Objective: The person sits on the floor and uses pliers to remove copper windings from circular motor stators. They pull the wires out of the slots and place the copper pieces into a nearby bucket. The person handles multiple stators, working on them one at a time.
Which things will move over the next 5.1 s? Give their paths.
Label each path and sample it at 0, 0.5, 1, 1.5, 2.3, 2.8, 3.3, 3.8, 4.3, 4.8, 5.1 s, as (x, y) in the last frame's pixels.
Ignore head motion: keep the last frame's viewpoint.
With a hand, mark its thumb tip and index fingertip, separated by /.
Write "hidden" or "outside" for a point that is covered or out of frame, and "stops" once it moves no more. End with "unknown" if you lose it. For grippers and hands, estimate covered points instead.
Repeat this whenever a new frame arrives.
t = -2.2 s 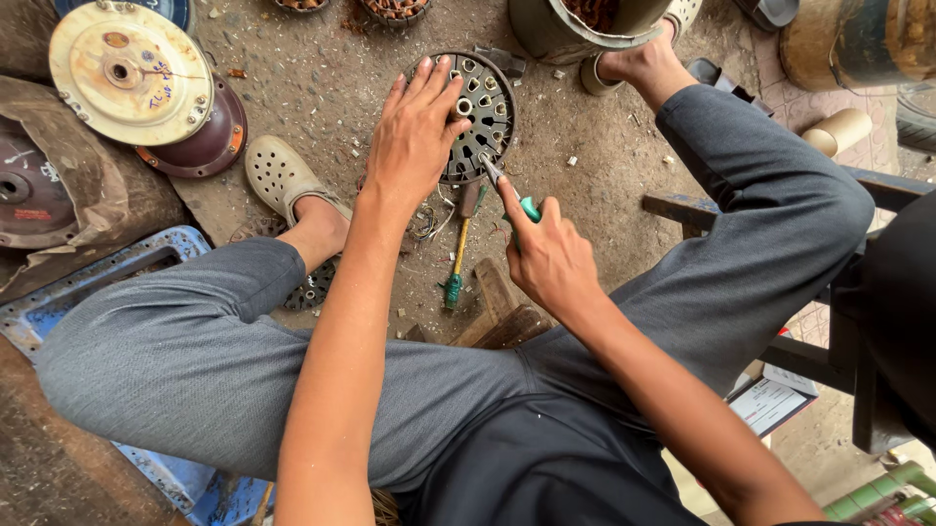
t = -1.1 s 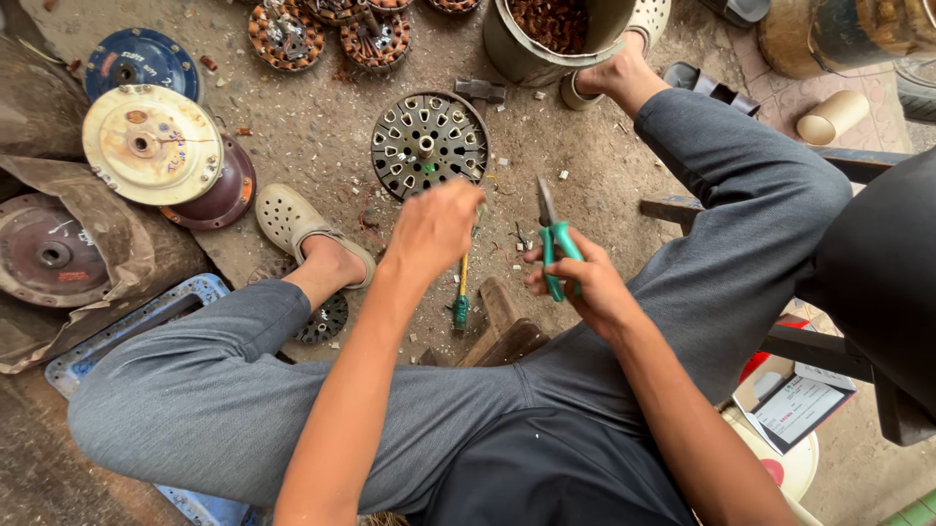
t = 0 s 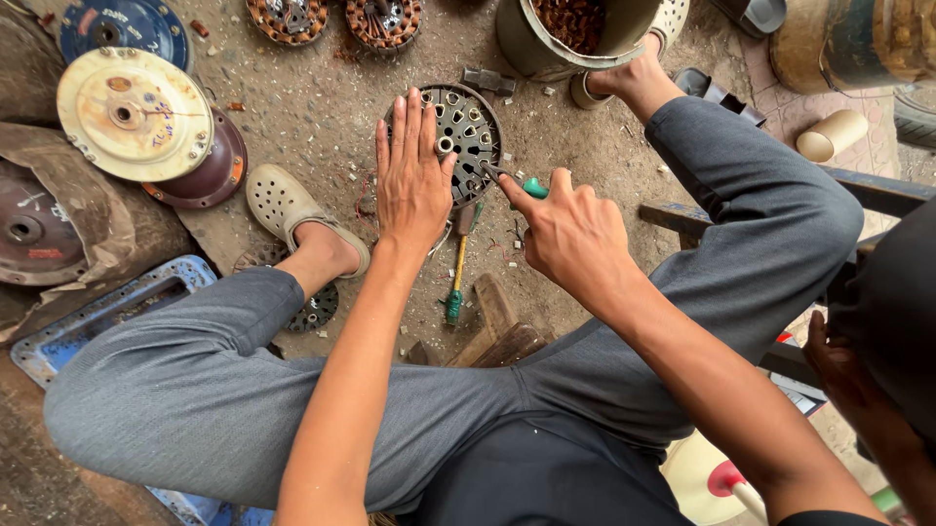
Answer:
green-handled needle-nose pliers: (521, 184) (521, 197) (522, 197) (522, 191) (517, 241) (538, 194) (532, 188) (524, 229) (508, 218) (525, 206) (509, 203)
left hand: (453, 154)/(425, 99) (449, 163)/(433, 100) (456, 150)/(433, 95) (454, 155)/(433, 93) (449, 145)/(428, 90) (452, 142)/(429, 89) (454, 142)/(428, 89) (452, 141)/(428, 89) (453, 139)/(429, 86) (456, 137)/(432, 87) (474, 130)/(438, 78)
right hand: (543, 221)/(502, 171) (535, 239)/(501, 186) (540, 241)/(505, 188) (537, 240)/(507, 182) (527, 273)/(502, 239) (547, 231)/(525, 178) (552, 217)/(504, 175) (507, 253)/(502, 191) (507, 236)/(504, 186) (539, 228)/(507, 176) (518, 232)/(508, 149)

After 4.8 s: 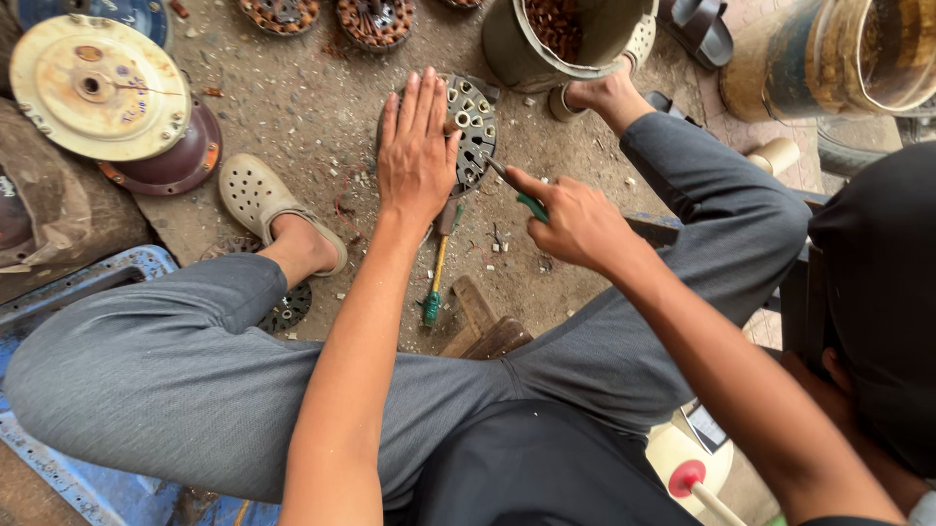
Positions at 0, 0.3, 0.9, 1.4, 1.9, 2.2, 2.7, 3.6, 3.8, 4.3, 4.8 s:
green-handled needle-nose pliers: (524, 194) (509, 190) (509, 195) (502, 203) (526, 198) (515, 205) (510, 213) (500, 185) (499, 196) stops
left hand: (456, 128)/(437, 77) (474, 123)/(441, 71) (465, 119)/(453, 70) (464, 116)/(454, 64) (462, 107)/(450, 59) (461, 107)/(455, 56) (456, 114)/(449, 45) (454, 106)/(442, 64) stops
right hand: (537, 216)/(507, 165) (518, 218)/(510, 140) (506, 229)/(491, 169) (491, 245)/(491, 177) (516, 221)/(530, 148) (513, 234)/(512, 155) (510, 244)/(504, 176) (511, 229)/(484, 164) (499, 235)/(481, 169) (511, 223)/(493, 164) (516, 221)/(486, 159)

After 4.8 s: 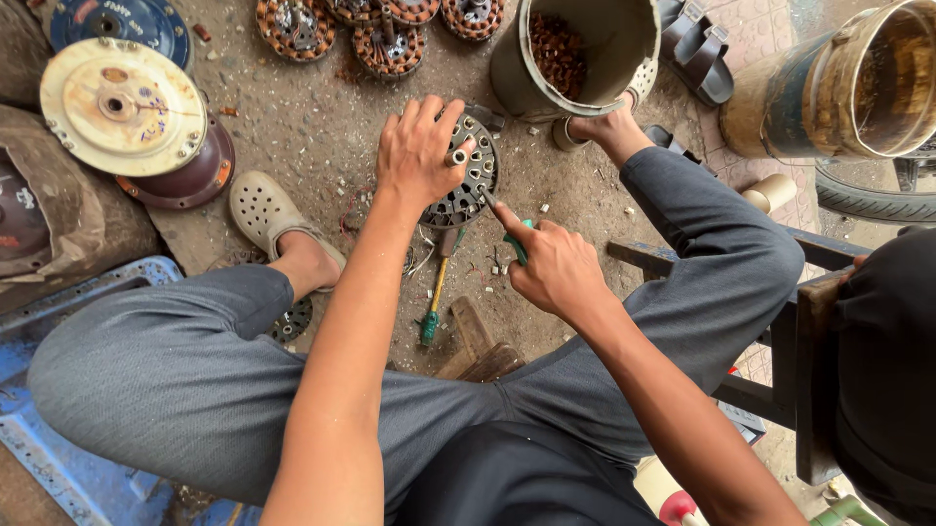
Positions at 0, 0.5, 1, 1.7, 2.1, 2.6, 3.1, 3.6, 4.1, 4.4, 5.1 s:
green-handled needle-nose pliers: (512, 234) (498, 222) (504, 222) (548, 246) (542, 247) (506, 248) (488, 201) (488, 214) (526, 242) (518, 217) (528, 186)
left hand: (469, 144)/(457, 107) (466, 144)/(453, 107) (468, 141)/(453, 101) (461, 138)/(453, 100) (463, 132)/(457, 91) (466, 136)/(465, 85) (470, 128)/(461, 104) (466, 122)/(457, 102) stops
right hand: (523, 261)/(497, 198) (516, 248)/(490, 203) (516, 258)/(494, 194) (528, 271)/(557, 214) (528, 275)/(549, 215) (500, 275)/(500, 211) (508, 224)/(480, 180) (493, 250)/(476, 187) (528, 273)/(510, 225) (529, 252)/(522, 188) (540, 212)/(516, 156)

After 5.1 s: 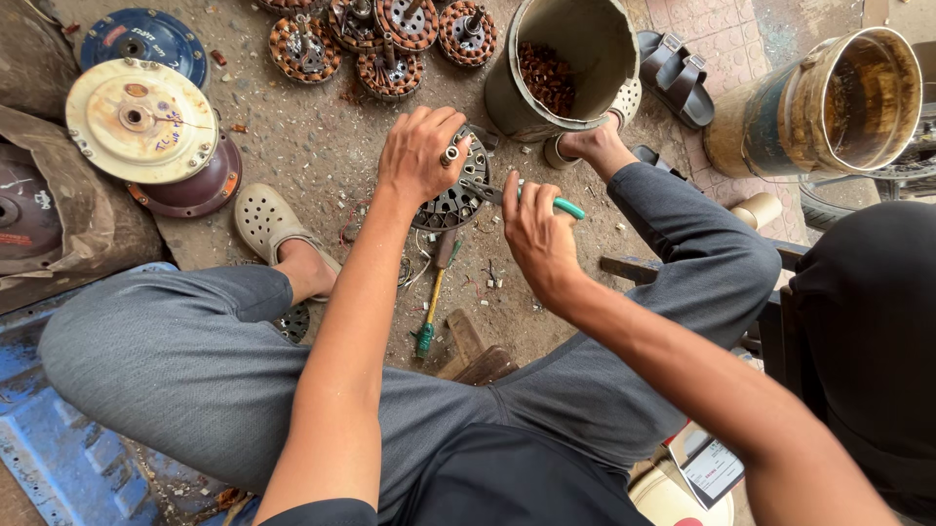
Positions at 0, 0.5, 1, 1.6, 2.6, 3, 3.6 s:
green-handled needle-nose pliers: (526, 199) (507, 208) (620, 188) (533, 234) (558, 214) (509, 265) (514, 232)
left hand: (463, 135)/(458, 116) (463, 136)/(459, 117) (454, 157)/(465, 126) (457, 149)/(463, 123) (446, 145)/(460, 128) (445, 145)/(458, 123) (461, 158)/(428, 143)
right hand: (538, 223)/(514, 170) (526, 218)/(515, 178) (612, 213)/(610, 157) (551, 260)/(542, 207) (539, 224)/(522, 191) (505, 282)/(501, 278) (526, 255)/(505, 233)

